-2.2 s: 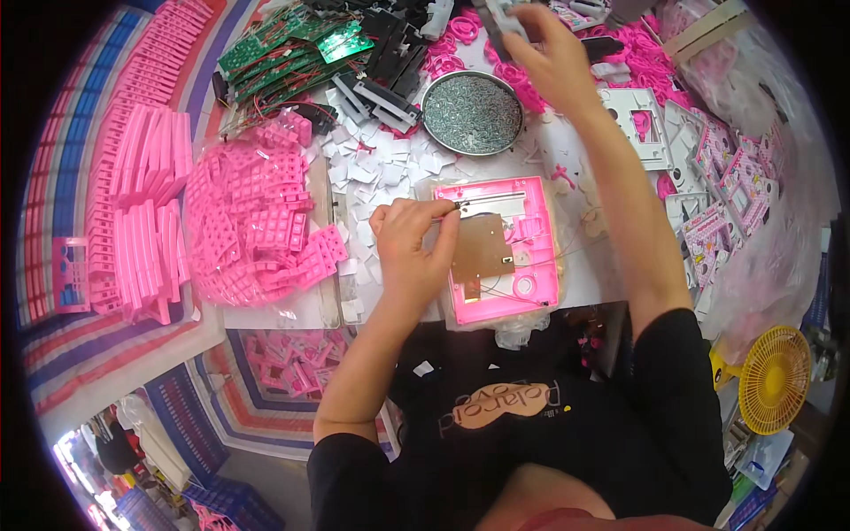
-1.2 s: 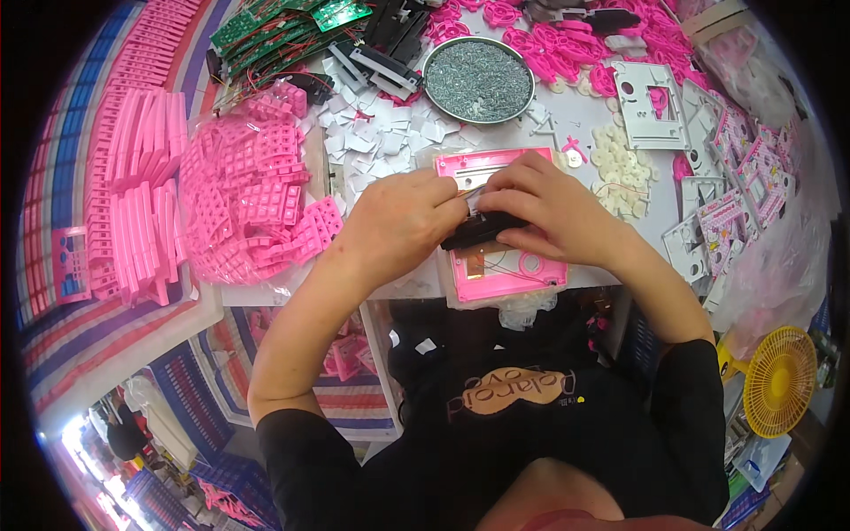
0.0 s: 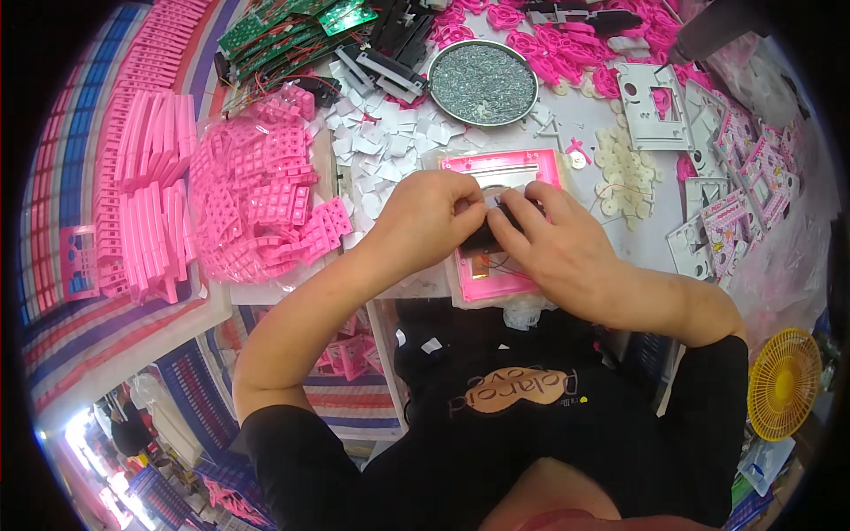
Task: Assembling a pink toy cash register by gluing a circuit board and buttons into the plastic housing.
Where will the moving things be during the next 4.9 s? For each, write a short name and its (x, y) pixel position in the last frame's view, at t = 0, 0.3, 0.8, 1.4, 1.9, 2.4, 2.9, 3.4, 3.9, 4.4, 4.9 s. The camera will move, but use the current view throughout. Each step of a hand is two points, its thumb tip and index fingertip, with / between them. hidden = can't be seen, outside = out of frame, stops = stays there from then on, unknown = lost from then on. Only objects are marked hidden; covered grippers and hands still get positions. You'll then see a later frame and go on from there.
gray electric screwdriver: (713, 24) (713, 24) (535, 27) (720, 192) (661, 188) (652, 190) (702, 87) (631, 23) stops
left hand: (480, 210)/(473, 204) (475, 154)/(457, 151) (479, 89)/(466, 89) (503, 219)/(498, 214) (485, 253)/(469, 215) (486, 249)/(473, 214) (473, 173)/(459, 160) (467, 203)/(465, 197) (463, 220)/(467, 206) (470, 215)/(463, 209) (480, 208)/(472, 200)
right hand: (524, 245)/(503, 212) (692, 104)/(713, 73) outside (608, 216)/(596, 137) (516, 213)/(524, 158) (518, 209)/(527, 157) (602, 102)/(580, 51) (602, 174)/(651, 104) (512, 244)/(493, 203) (515, 245)/(493, 214) (522, 245)/(498, 205)

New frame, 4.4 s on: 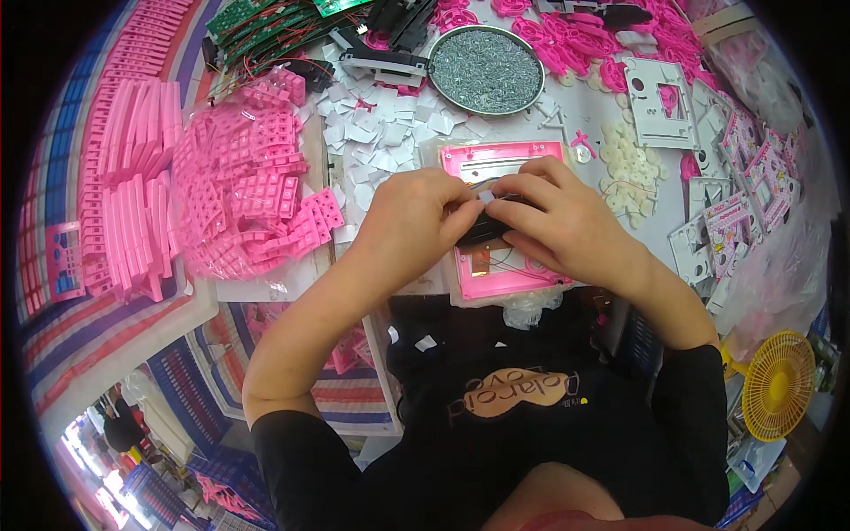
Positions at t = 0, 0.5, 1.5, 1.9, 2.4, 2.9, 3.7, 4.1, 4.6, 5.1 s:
black and gray plastic mechanism: (489, 220) (488, 220) (501, 207) (510, 210) (503, 215) (490, 218) (513, 175) (506, 165) (500, 162) (508, 159)
gray electric screwdriver: (661, 19) (661, 19) (634, 16) (626, 15) (679, 177) (660, 226) hidden hidden (699, 33) outside
left hand: (470, 209)/(463, 202) (481, 201)/(473, 193) (474, 235)/(475, 194) (485, 237)/(483, 195) (489, 242)/(482, 195) (490, 239)/(488, 198) (493, 220)/(471, 163) (492, 220)/(483, 167) (485, 93)/(474, 80) (496, 57)/(484, 61)
right hand: (517, 241)/(496, 208) (526, 242)/(503, 199) (662, 79)/(661, 34) outside (516, 192)/(541, 144) (490, 222)/(509, 193) (515, 157)/(532, 152) (528, 186)/(522, 159) (514, 180)/(506, 143) outside

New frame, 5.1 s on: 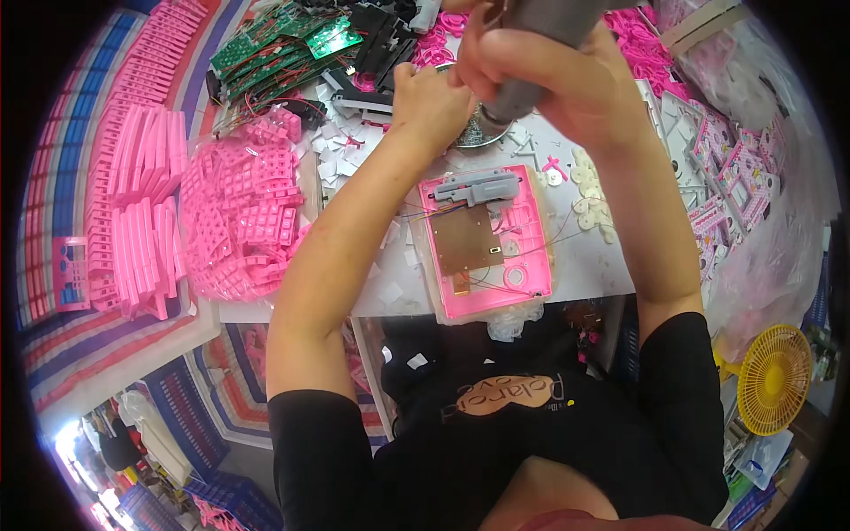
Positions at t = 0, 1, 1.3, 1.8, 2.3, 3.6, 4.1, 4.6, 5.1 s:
pink housing with brown circuit board: (486, 242) (486, 242) (486, 242) (486, 242) (314, 394) hidden hidden hidden hidden
black and gray plastic mechanism: (475, 189) (475, 189) (490, 186) (495, 190) (287, 388) hidden hidden hidden hidden
gray electric screwdriver: (547, 29) (718, 194) (633, 99) (553, 61) outside stops
pink housing with keypad holes: hidden hidden hidden hidden hidden (136, 148) (191, 50) (487, 251) (398, 194)
left hand: (472, 92)/(463, 96) (513, 240)/(510, 223) (495, 204)/(489, 188) (489, 207)/(487, 176) (297, 389)/(274, 354) (133, 124)/(102, 147) (216, 119)/(188, 104) (444, 278)/(380, 181) (368, 234)/(334, 176)
right hand: (489, 49)/(449, 1) (607, 213)/(612, 159) (526, 119)/(530, 101) (487, 134)/(476, 106) (595, 86)/(601, 83) (526, 237)/(512, 217) (519, 233)/(517, 188) (538, 295)/(511, 255) (641, 154)/(638, 127)

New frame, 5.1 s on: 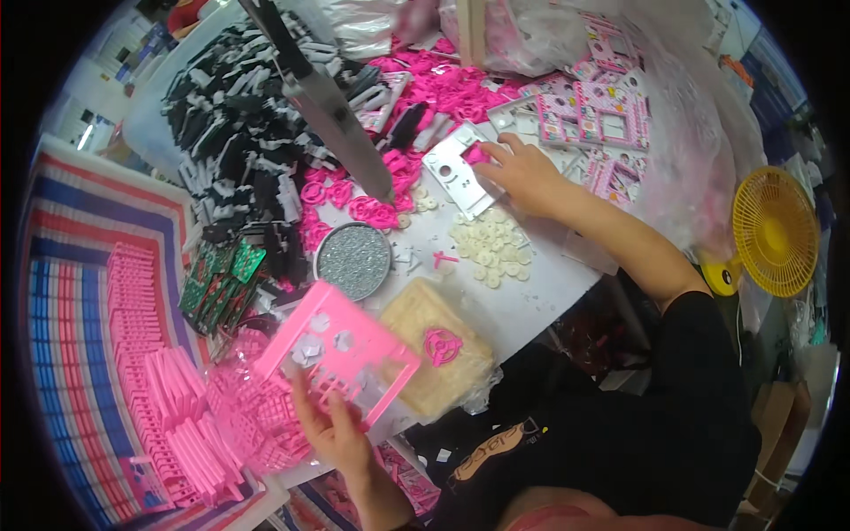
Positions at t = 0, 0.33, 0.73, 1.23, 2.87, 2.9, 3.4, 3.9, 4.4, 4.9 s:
pink housing with keypad holes: (337, 358) (331, 357) (333, 307) (341, 328) (355, 356) (355, 355) (356, 330) (361, 336) (425, 347) (424, 345)
cartoon-printed faceplate with white back: (467, 170) (498, 81) (343, 366) (319, 376) (352, 377) (352, 376) (347, 355) (361, 362) hidden hidden
left hand: (333, 393)/(292, 368) (344, 399)/(321, 379) (360, 404)/(373, 404) (333, 389)/(268, 390) (300, 381)/(313, 375) (299, 382)/(313, 376) (302, 386)/(331, 372) (304, 366)/(313, 355) (427, 419)/(428, 391) (454, 393)/(437, 357)
right hand: (508, 183)/(488, 166) (533, 122)/(524, 106) (458, 340)/(434, 314) (374, 388)/(349, 358) (427, 386)/(392, 351) (426, 384)/(394, 352) (416, 364)/(393, 336) (437, 353)/(411, 328) (468, 335)/(428, 303) (464, 269)/(450, 243)

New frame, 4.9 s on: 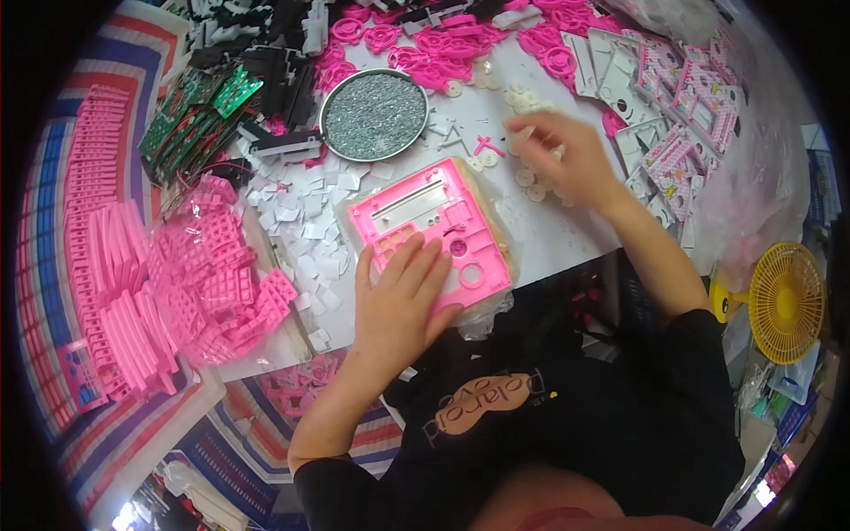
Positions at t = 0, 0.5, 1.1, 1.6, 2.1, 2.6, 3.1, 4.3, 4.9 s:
gray electric screwdriver: (506, 2) (506, 2) (506, 2) (506, 2) (506, 2) (455, 27) (608, 180) (539, 146) (596, 32)
small white plastic disc: hidden (524, 118) (447, 228) (451, 235) (454, 242) (458, 248) stops
left hand: (452, 307)/(448, 259) (440, 285)/(438, 250) (443, 264)/(437, 242) (441, 272)/(441, 252) (388, 136)/(381, 128) (394, 111)/(389, 112) (458, 261)/(458, 254) (451, 274)/(453, 261) (286, 274)/(271, 262)
right hand: (514, 168)/(506, 133) (491, 128)/(488, 120) (458, 224)/(458, 214) (465, 242)/(467, 233) (469, 239)/(473, 230) outside (511, 241)/(483, 150) (463, 232)/(438, 181) (510, 87)/(496, 31)

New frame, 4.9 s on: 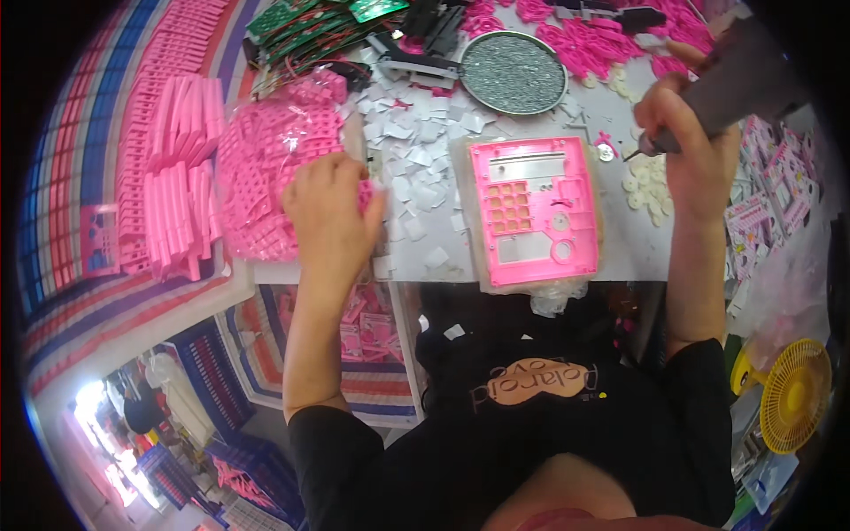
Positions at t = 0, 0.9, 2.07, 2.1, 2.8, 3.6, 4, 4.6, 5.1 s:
gray electric screwdriver: (733, 85) hidden (734, 62) stops
pink button keypad: hidden (480, 220) hidden hidden hidden (512, 216) stops
pink button keypad: (364, 196) (388, 203) stops
brown and green circuit board with wires: hidden hidden hidden hidden (283, 23) (439, 82) (443, 191) (431, 186) (446, 178)
left hand: (372, 193)/(362, 175) (452, 215)/(466, 210) (443, 177)/(437, 153) (431, 155)/(424, 131) outside/(315, 8) (388, 111)/(388, 91) (444, 220)/(453, 193) (434, 213)/(448, 172) (440, 200)/(456, 162)
right hand: (661, 97)/(656, 48) (506, 247)/(495, 229) (507, 284)/(494, 203) (505, 290)/(494, 206) (501, 300)/(490, 211) (508, 137)/(458, 107) (508, 140)/(479, 141) (524, 216)/(526, 237) (582, 183)/(578, 186)

